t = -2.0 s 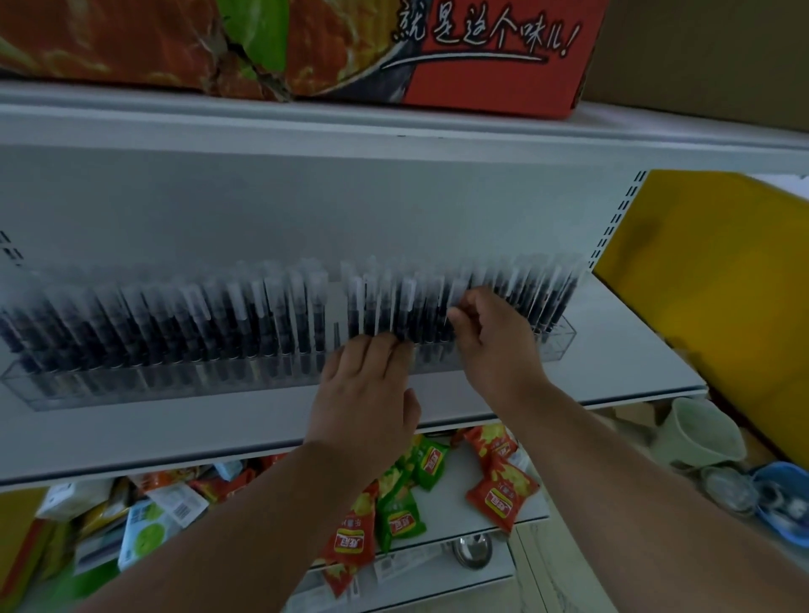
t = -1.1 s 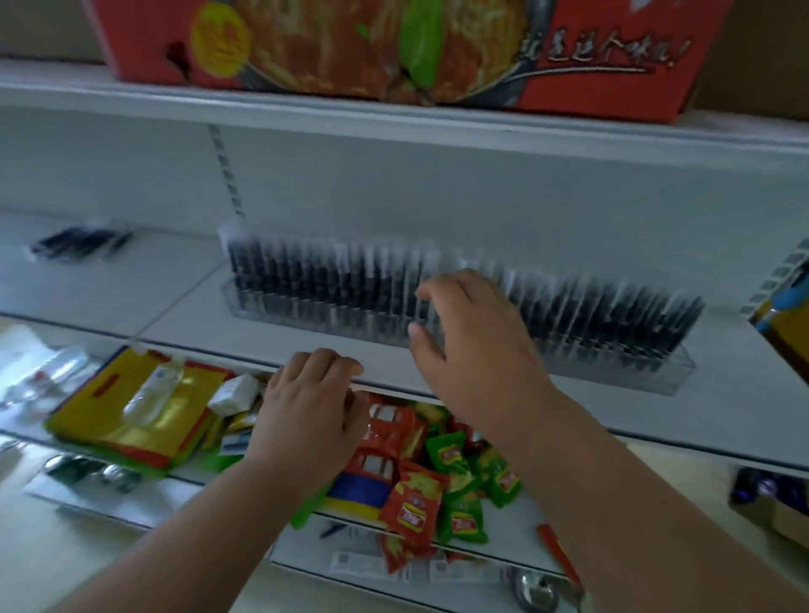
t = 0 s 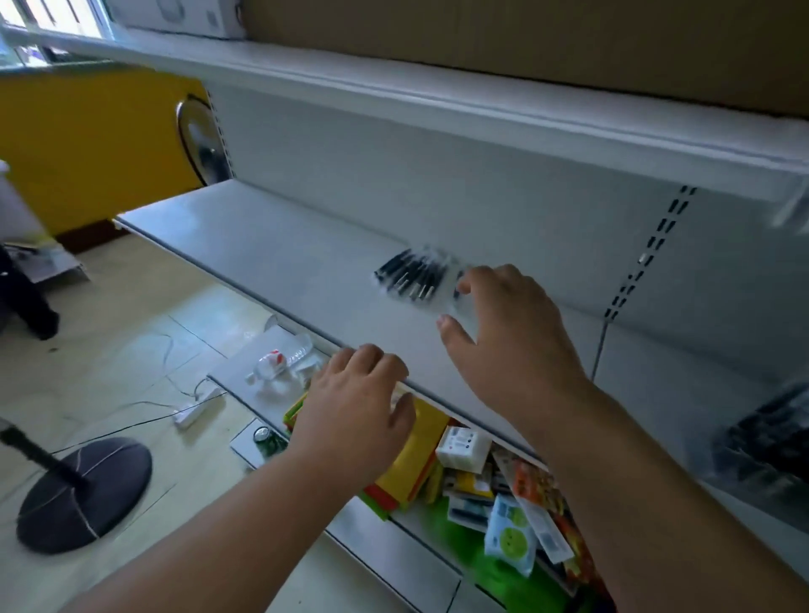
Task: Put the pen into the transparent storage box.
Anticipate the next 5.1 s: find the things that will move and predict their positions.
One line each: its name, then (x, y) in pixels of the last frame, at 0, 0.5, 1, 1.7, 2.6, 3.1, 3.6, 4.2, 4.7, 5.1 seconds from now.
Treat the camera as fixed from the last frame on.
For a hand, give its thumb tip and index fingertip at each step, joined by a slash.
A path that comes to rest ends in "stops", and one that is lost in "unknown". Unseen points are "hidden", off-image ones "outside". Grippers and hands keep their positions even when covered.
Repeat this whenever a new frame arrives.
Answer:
black pen with clear cap: (458, 286) (458, 286) (458, 286) (458, 286) (502, 306) hidden hidden hidden outside outside
black pen with clear cap: hidden hidden (386, 251) (371, 230) (419, 275) outside outside outside outside outside
black pen with clear cap: hidden hidden (391, 255) (364, 235) (420, 286) outside outside outside outside outside
left hand: (411, 390)/(404, 373) (381, 300)/(385, 290) (383, 267)/(379, 258) (354, 253)/(339, 265) (397, 301)/(377, 312) outside outside outside outside outside
right hand: (443, 308)/(462, 279) (411, 263)/(429, 248) (409, 260)/(434, 254) (438, 276)/(457, 274) (464, 329)/(456, 325) outside unknown

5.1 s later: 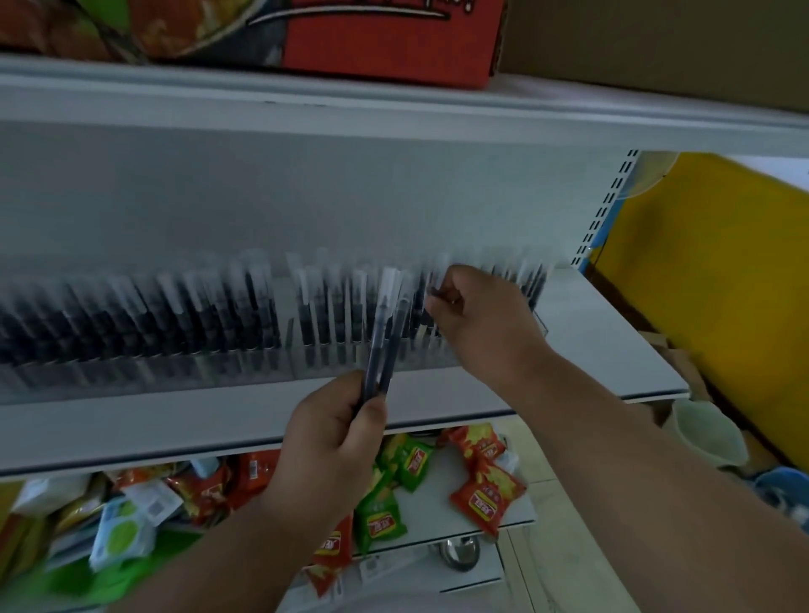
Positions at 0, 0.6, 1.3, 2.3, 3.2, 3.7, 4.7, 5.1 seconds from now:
black pen with clear cap: (378, 331) (380, 319) (445, 296) (445, 299) hidden hidden hidden hidden
black pen with clear cap: (393, 336) (392, 325) (381, 325) (373, 335) (453, 315) (462, 289) hidden hidden
left hand: (373, 386)/(368, 424) (366, 381)/(355, 409) (372, 375)/(355, 414) (366, 381)/(354, 426) (409, 366)/(410, 368) (395, 390)/(389, 344) (334, 408)/(319, 369) outside
right hand: (428, 295)/(446, 311) (413, 292)/(410, 327) (449, 277)/(458, 286) (452, 270)/(463, 282) (466, 274)/(470, 288) (465, 259)/(479, 274) (369, 324)/(384, 304) outside

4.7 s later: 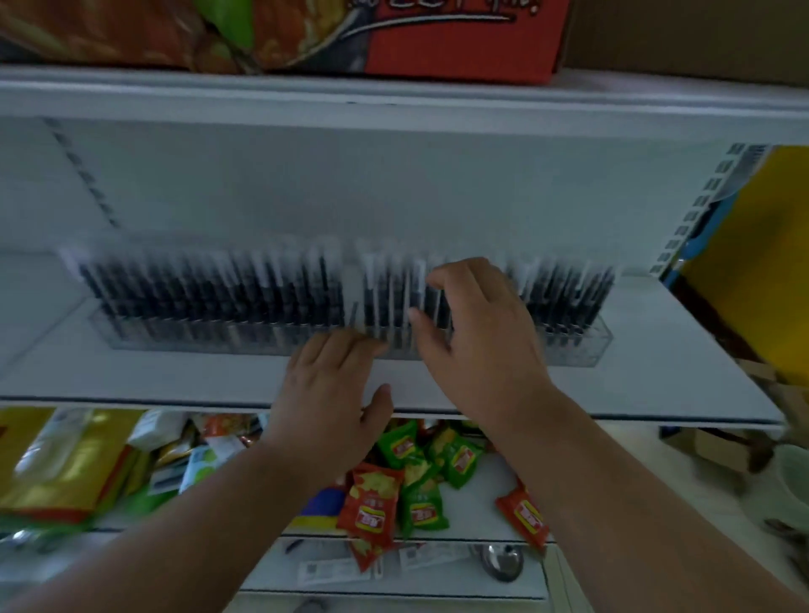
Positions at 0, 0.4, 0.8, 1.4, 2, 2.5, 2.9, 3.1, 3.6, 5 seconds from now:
black pen with clear cap: hidden hidden hidden hidden outside outside outside outside outside (123, 499)
black pen with clear cap: hidden hidden hidden hidden outside outside outside outside outside (101, 500)
left hand: (383, 384)/(373, 348) (86, 446)/(93, 412) outside outside outside outside outside outside outside (100, 530)/(80, 577)
right hand: (421, 308)/(436, 291) (63, 358)/(90, 305) outside outside outside outside outside outside outside outside

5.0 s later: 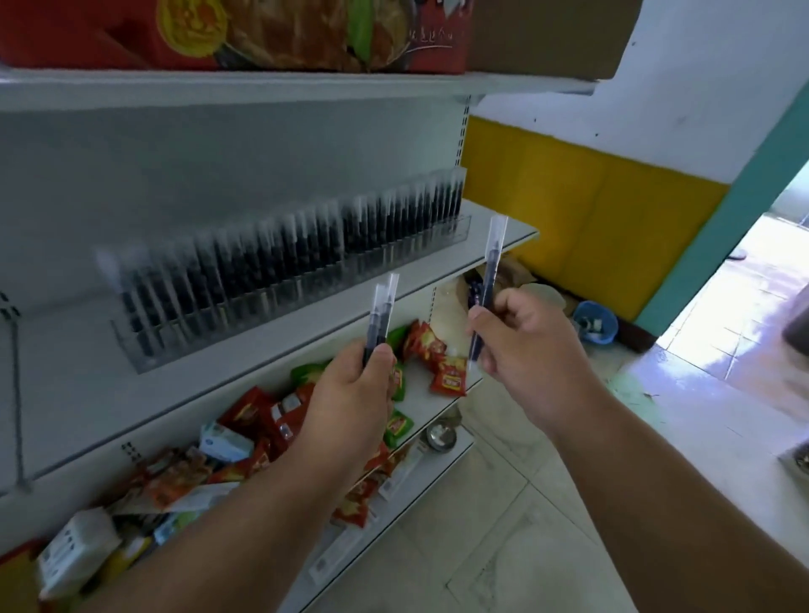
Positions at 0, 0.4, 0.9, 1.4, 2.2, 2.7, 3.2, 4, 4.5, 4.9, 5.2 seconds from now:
black pen with clear cap: (487, 288) (511, 233) (466, 175) (439, 206) hidden hidden hidden hidden hidden hidden hidden
black pen with clear cap: (386, 322) (437, 245) (431, 225) (427, 224) (456, 177) hidden hidden hidden hidden hidden hidden
black pen with clear cap: (373, 331) (429, 252) (425, 231) (422, 230) (420, 223) (424, 218) (475, 173) (460, 197) hidden hidden hidden
left hand: (382, 346)/(392, 367) (435, 269)/(440, 281) (435, 244)/(438, 258) (432, 242)/(436, 253) (425, 234)/(438, 242) (431, 231)/(441, 238) (451, 232)/(434, 227) (441, 251)/(425, 230) (400, 277)/(383, 265) (262, 425)/(228, 427) outside
right hand: (473, 307)/(472, 324) (509, 223)/(503, 241) (464, 169)/(469, 174) (438, 209)/(445, 211) (460, 160)/(462, 167) (446, 193)/(450, 200) (480, 146)/(484, 151) (453, 204)/(465, 202) (425, 203)/(419, 188) (260, 315)/(243, 280) outside

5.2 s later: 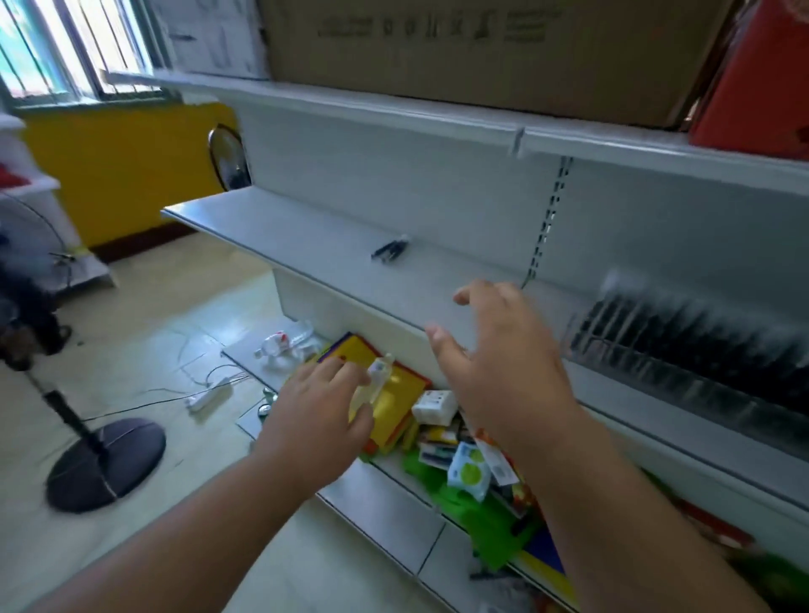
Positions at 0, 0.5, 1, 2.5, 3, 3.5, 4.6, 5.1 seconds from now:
black pen with clear cap: hidden hidden (368, 220) (392, 241) (389, 229) (521, 293) outside outside
black pen with clear cap: hidden hidden (357, 219) (313, 178) (322, 191) (453, 272) outside outside
black pen with clear cap: hidden hidden (363, 221) (311, 178) hidden hidden hidden hidden
left hand: (366, 406)/(361, 391) (339, 318)/(338, 307) (354, 258)/(357, 250) (321, 218)/(310, 217) (330, 229)/(320, 231) (461, 315)/(442, 317) outside outside
right hand: (433, 322)/(453, 296) (373, 249)/(390, 234) (373, 224)/(389, 214) (390, 248)/(399, 250) (378, 245)/(380, 248) (503, 310)/(501, 304) outside outside

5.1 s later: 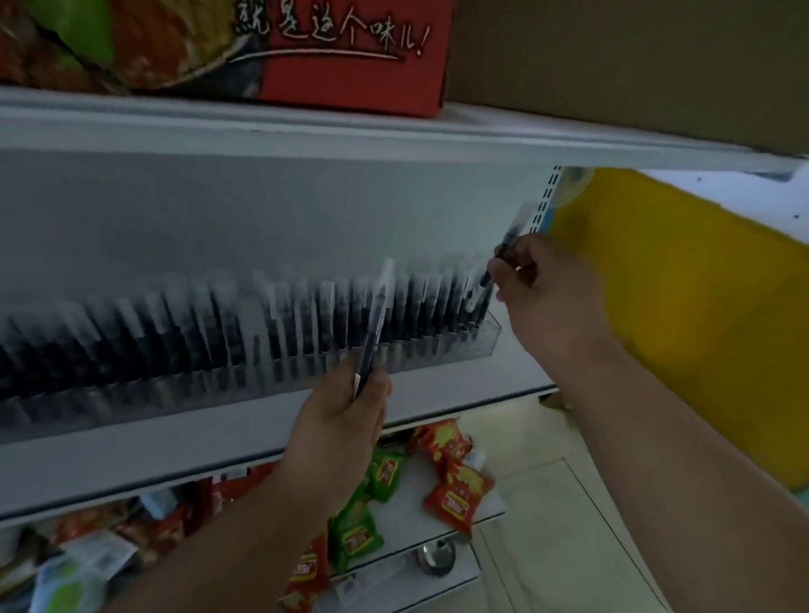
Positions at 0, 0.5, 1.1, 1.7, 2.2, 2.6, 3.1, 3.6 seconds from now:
black pen with clear cap: (498, 259) (468, 307) hidden hidden hidden hidden hidden hidden
black pen with clear cap: (374, 329) (396, 325) (464, 325) (502, 281) (484, 302) hidden hidden hidden
black pen with clear cap: hidden hidden hidden (425, 333) (424, 338) (465, 329) (526, 277) (501, 295)
left hand: (378, 373)/(379, 398) (399, 364)/(407, 388) (459, 353)/(456, 381) (430, 358)/(420, 386) (429, 363)/(417, 391) (467, 358)/(462, 378) (442, 358)/(432, 359) (428, 379)/(410, 345)
right hand: (495, 255)/(502, 270) (463, 303)/(479, 316) (478, 288)/(483, 307) (513, 263)/(519, 273) (483, 301)/(493, 311) (479, 306)/(474, 318) (539, 256)/(537, 268) (504, 278)/(513, 288)

